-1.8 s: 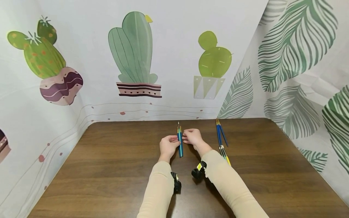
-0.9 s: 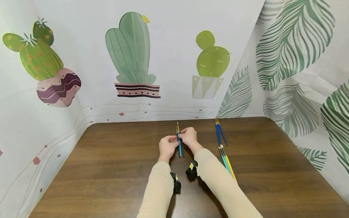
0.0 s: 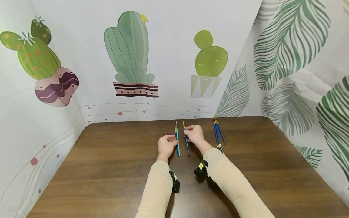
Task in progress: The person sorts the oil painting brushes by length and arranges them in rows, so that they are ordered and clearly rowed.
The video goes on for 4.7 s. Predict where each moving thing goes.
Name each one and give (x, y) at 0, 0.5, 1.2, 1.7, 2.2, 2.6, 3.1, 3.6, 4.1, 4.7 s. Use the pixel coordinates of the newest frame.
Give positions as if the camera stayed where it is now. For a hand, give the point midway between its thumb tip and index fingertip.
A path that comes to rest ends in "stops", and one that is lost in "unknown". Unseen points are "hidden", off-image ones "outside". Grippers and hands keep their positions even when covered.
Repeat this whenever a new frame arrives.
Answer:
short blue paintbrush: (187, 139) (190, 139) (199, 137) (209, 134) (220, 130) (229, 130) (226, 131) (222, 132) (221, 132) (219, 131)
right hand: (185, 130) (188, 130) (199, 128) (209, 126) (222, 122) (231, 121) (228, 124) (223, 125) stops

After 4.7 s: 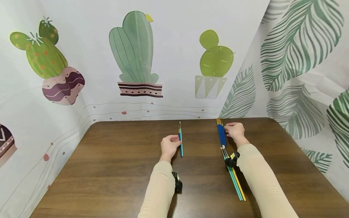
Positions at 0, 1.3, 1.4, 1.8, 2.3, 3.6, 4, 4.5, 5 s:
long mint-green paintbrush: (181, 139) (182, 140) (182, 140) (182, 140) (182, 140) (182, 138) (183, 138) (186, 138) (190, 139)
right hand: (227, 126) (204, 128) (201, 128) (192, 130) (185, 130) (181, 131) (182, 131) (185, 130) (189, 131)

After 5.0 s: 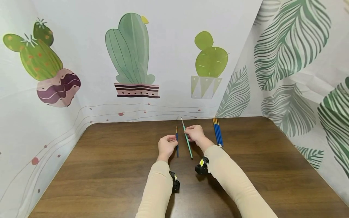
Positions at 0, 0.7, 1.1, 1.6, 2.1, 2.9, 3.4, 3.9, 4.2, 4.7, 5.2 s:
long mint-green paintbrush: (187, 139) (195, 140) (197, 142) (204, 142) (214, 144) (231, 155) (234, 164) (234, 169) stops
short blue paintbrush: (177, 142) (177, 142) (177, 142) (177, 142) (177, 142) (177, 142) (177, 141) (177, 141) (177, 141) (176, 141) (183, 138)
right hand: (186, 131) (195, 133) (197, 135) (205, 134) (214, 135) (228, 146) (231, 156) (231, 160) stops

